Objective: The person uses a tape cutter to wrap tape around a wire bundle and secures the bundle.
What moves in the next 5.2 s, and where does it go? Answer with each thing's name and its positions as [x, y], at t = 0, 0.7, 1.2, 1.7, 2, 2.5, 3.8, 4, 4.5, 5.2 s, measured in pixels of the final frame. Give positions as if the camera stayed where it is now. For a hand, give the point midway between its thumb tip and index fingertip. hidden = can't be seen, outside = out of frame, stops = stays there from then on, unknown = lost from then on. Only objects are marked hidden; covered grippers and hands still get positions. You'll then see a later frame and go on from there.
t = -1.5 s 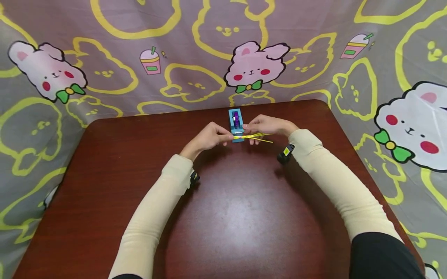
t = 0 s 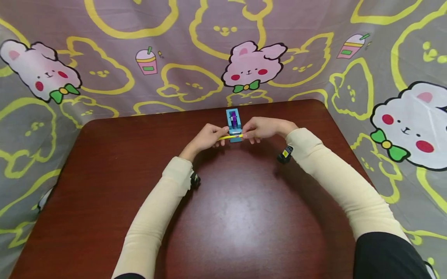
left hand: [228, 135] [229, 138] [229, 139] [229, 133] [232, 124] [236, 125] [235, 124] [235, 124] [223, 120] [227, 145]
right hand: [244, 139] [243, 139] [237, 138] [237, 139] [237, 139] [237, 139] [236, 143] [235, 144] [237, 141] [238, 141]

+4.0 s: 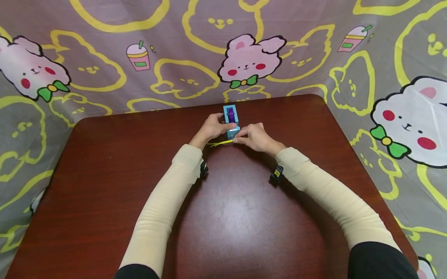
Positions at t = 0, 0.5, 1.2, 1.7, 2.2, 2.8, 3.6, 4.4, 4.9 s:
left hand: [232, 121] [220, 117] [224, 144] [223, 142] [223, 141] [222, 142] [218, 145] [226, 152] [219, 148]
right hand: [233, 141] [235, 139] [236, 139] [236, 136] [233, 140] [232, 145] [245, 150] [243, 153] [245, 149]

